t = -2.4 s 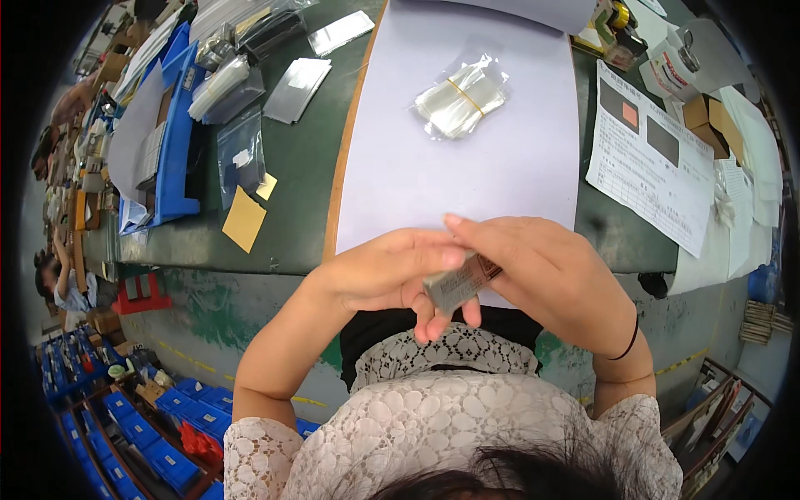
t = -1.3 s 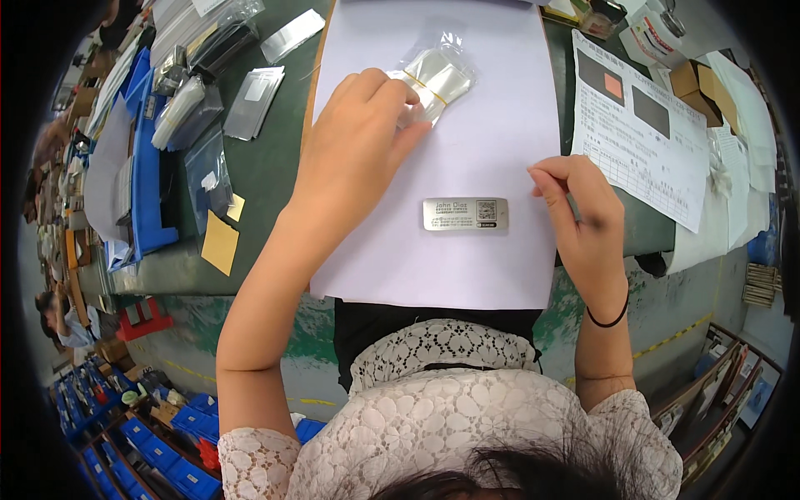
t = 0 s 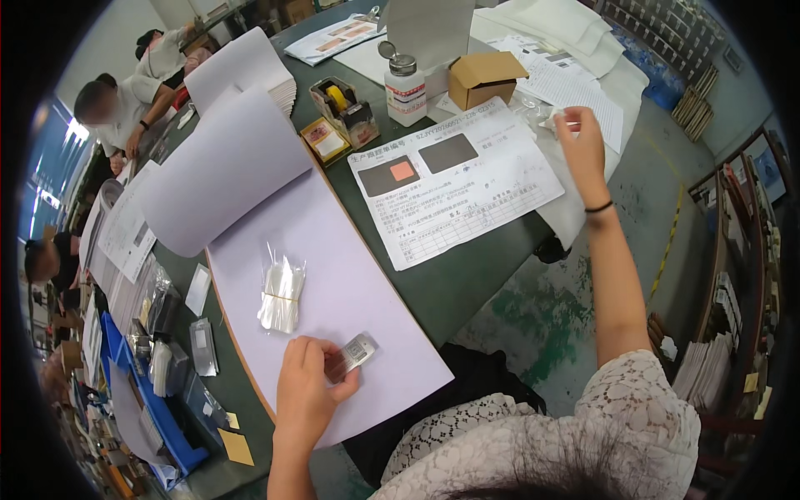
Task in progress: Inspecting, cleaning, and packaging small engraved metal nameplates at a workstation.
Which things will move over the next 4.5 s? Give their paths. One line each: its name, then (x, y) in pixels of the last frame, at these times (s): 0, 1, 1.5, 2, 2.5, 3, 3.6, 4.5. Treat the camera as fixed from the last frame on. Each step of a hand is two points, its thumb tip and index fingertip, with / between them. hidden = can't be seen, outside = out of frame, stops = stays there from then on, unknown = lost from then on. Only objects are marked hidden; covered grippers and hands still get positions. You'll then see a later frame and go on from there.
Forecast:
stack of metal nameplates: (351, 355) (335, 346) stops
white cleaning cloth: (555, 121) (423, 184) (415, 55) (390, 166) (354, 396) (347, 398) (377, 375) (307, 418)
left hand: (350, 371)/(333, 355) (348, 362)/(324, 333) (342, 368)/(323, 344) (387, 399)/(367, 370) (370, 408)/(356, 389) (330, 377)/(300, 349) (334, 362)/(306, 331) (325, 426)/(295, 403)
right hand: (555, 116)/(565, 113) (454, 177)/(453, 150) (421, 50)/(418, 35) (402, 121)/(392, 105) (426, 379)/(394, 375) (421, 380)/(394, 374) (454, 349)/(424, 346) (395, 390)/(361, 388)

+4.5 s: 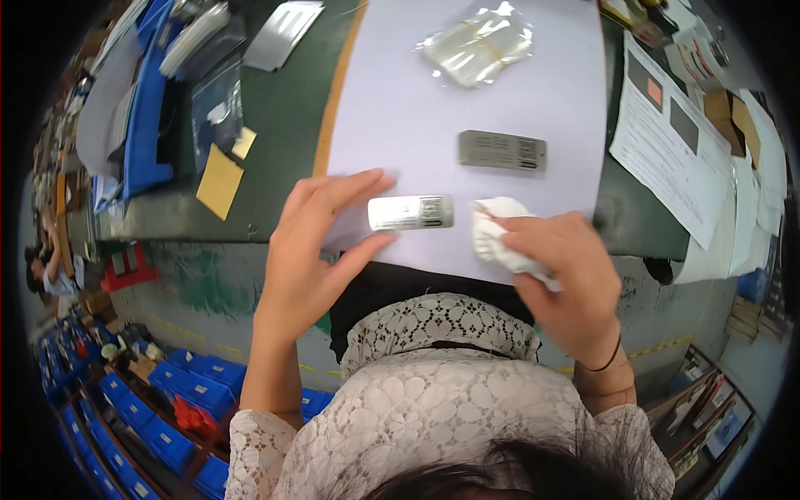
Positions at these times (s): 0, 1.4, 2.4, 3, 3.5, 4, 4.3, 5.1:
white cleaning cloth: (505, 234) (635, 166) (638, 152) (657, 208) (607, 216) (609, 211) (632, 206) (316, 162)
engraved metal nameplate: hidden (545, 127) (554, 112) stops
engraved metal nameplate: hidden hidden hidden hidden hidden hidden (471, 136) (391, 147)
left hand: (379, 230)/(375, 173) (511, 138)/(532, 81) (473, 168)/(508, 108) (534, 206)/(578, 152) (497, 190)/(529, 119) (482, 165)/(504, 104) (451, 154)/(462, 82) (278, 167)/(251, 120)
right hand: (520, 259)/(517, 230) (627, 184)/(640, 164) (633, 170)/(638, 149) (648, 222)/(660, 203) (593, 238)/(604, 215) (603, 231)/(609, 210) (625, 228)/(636, 206) (373, 167)/(343, 152)

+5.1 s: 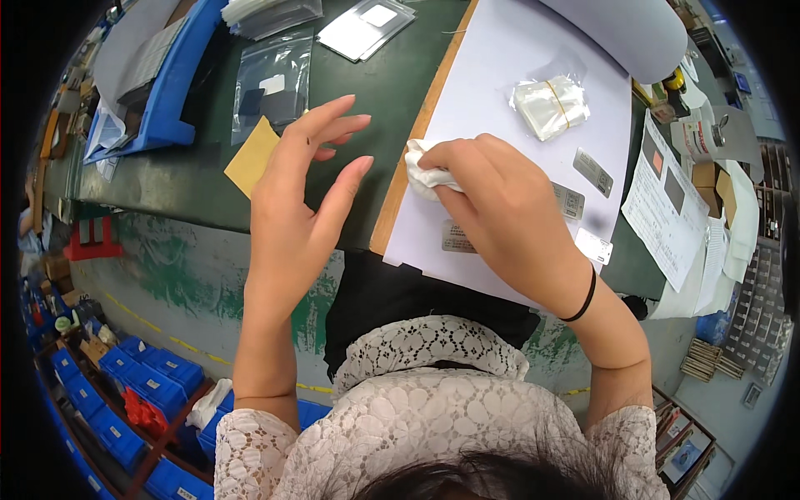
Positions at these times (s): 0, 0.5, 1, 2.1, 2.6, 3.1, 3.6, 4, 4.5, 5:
white cleaning cloth: (428, 170) (581, 178) (643, 225) (646, 173) (656, 203) (667, 208) stops
engraved metal nameplate: (509, 180) (483, 179) stops
engraved metal nameplate: hidden hidden hidden hidden (565, 200) (592, 227) (605, 222) (629, 170) hidden hidden
rubber-banded bundle of clear sleeves: (551, 105) (551, 105) (551, 105) (551, 105) (551, 105) (551, 105) (551, 105) (565, 105) (509, 22) (518, 61)
few loose clear plastic sleeves: hidden hidden hidden hidden hidden hidden hidden (581, 78) (581, 78) (535, 78)
left hand: (361, 161)/(352, 101) (455, 155)/(474, 93) (525, 208)/(562, 153) (531, 204)/(564, 149) (534, 208)/(556, 138) (564, 242)/(593, 177) (579, 234)/(612, 183) (546, 123)/(556, 87) (490, 40)/(483, 28) (499, 74)/(506, 39)
right hand: (456, 187)/(441, 167) (593, 198)/(599, 167) (641, 235)/(654, 221) (642, 184)/(649, 176) (665, 220)/(675, 215) (600, 252)/(623, 220) (602, 245)/(621, 215) (627, 195)/(641, 174) (608, 127)/(615, 107) (546, 105)/(556, 76)

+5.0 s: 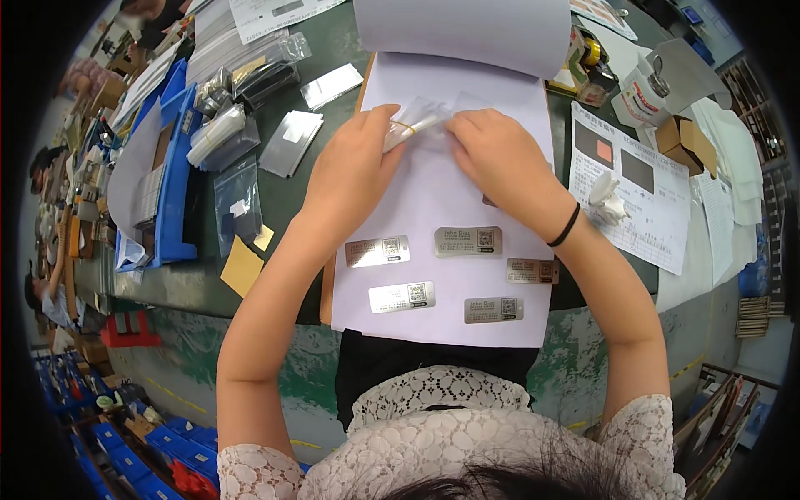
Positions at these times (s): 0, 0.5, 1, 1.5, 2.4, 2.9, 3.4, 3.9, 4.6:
engraved metal nameplate: (511, 201) (511, 201) (511, 201) (511, 201) (511, 201) (511, 201) (508, 202) (521, 264) (481, 283)
few loose clear plastic sleeves: (438, 131) (474, 152) (477, 162) (463, 185) (374, 215) (397, 288) (396, 282) (409, 244) (405, 278)
left hand: (396, 146)/(393, 112) (470, 160)/(469, 147) (456, 166)/(449, 134) (447, 164)/(445, 160) (395, 198)/(386, 159) (388, 296)/(383, 290) (394, 282)/(390, 275) (403, 255)/(395, 245) (429, 285)/(430, 270)
right hand: (453, 153)/(454, 122) (505, 136)/(480, 133) (518, 145)/(506, 117) (499, 158)/(485, 151) (513, 185)/(497, 199) (509, 262)/(518, 246) (532, 216)/(539, 197) (549, 287)/(530, 262) (510, 268)/(493, 278)

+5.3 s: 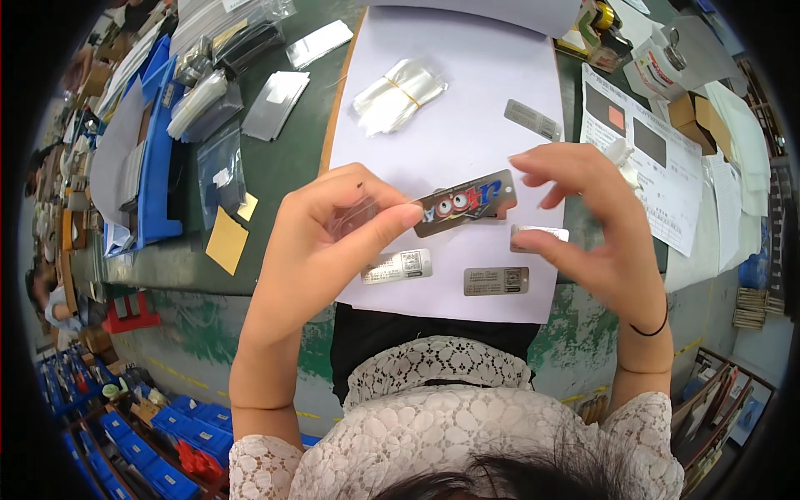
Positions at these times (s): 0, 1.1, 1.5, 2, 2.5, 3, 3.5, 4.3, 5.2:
engraved metal nameplate: (465, 204) (621, 213) (588, 213) (513, 241) (471, 236) (532, 204) (533, 220) (509, 235) (442, 252)
few loose clear plastic sleeves: (360, 215) (403, 244) (397, 249) (381, 228) (372, 232) (375, 241) (369, 249) (369, 235) (383, 226)
left hand: (411, 216)/(406, 220) (436, 239)/(433, 233) (417, 244)/(419, 230) (409, 228)/(407, 219) (421, 237)/(417, 242) (419, 245)/(416, 240) (430, 261)/(423, 254) (429, 246)/(423, 248) (443, 222)/(445, 224)
right hand: (527, 234)/(524, 162) (584, 238)/(606, 191) (558, 241)/(574, 191) (539, 254)/(482, 237) (504, 257)/(480, 230) (523, 230)/(522, 168) (537, 251)/(550, 183) (520, 264)/(521, 204) (482, 254)/(468, 204)

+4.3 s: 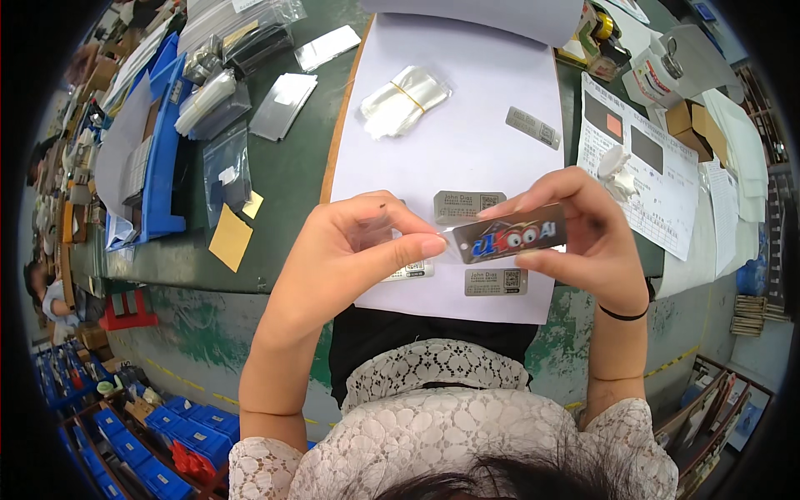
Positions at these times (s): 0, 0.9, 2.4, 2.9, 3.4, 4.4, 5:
engraved metal nameplate: (510, 234) (446, 250) (280, 246) stops
engraved metal nameplate: hidden hidden (377, 214) (388, 228) (486, 206) (467, 232) (498, 241)
clear plastic sleeve: (442, 245) (443, 246) (277, 239) stops
few loose clear plastic sleeves: (375, 232) (389, 224) (245, 227) (313, 235) (340, 243) (409, 290) (397, 234)
left hand: (433, 244)/(427, 247) (447, 221)/(449, 224) (265, 215)/(265, 202) (342, 231)/(350, 209) (336, 201)/(368, 192) (415, 279)/(407, 280) (400, 258)/(393, 248)
right hand: (520, 263)/(521, 205) (483, 254)/(471, 206) (414, 226)/(393, 199) (433, 244)/(394, 207) (483, 246)/(460, 186) (472, 262)/(462, 202) (490, 276)/(492, 209)

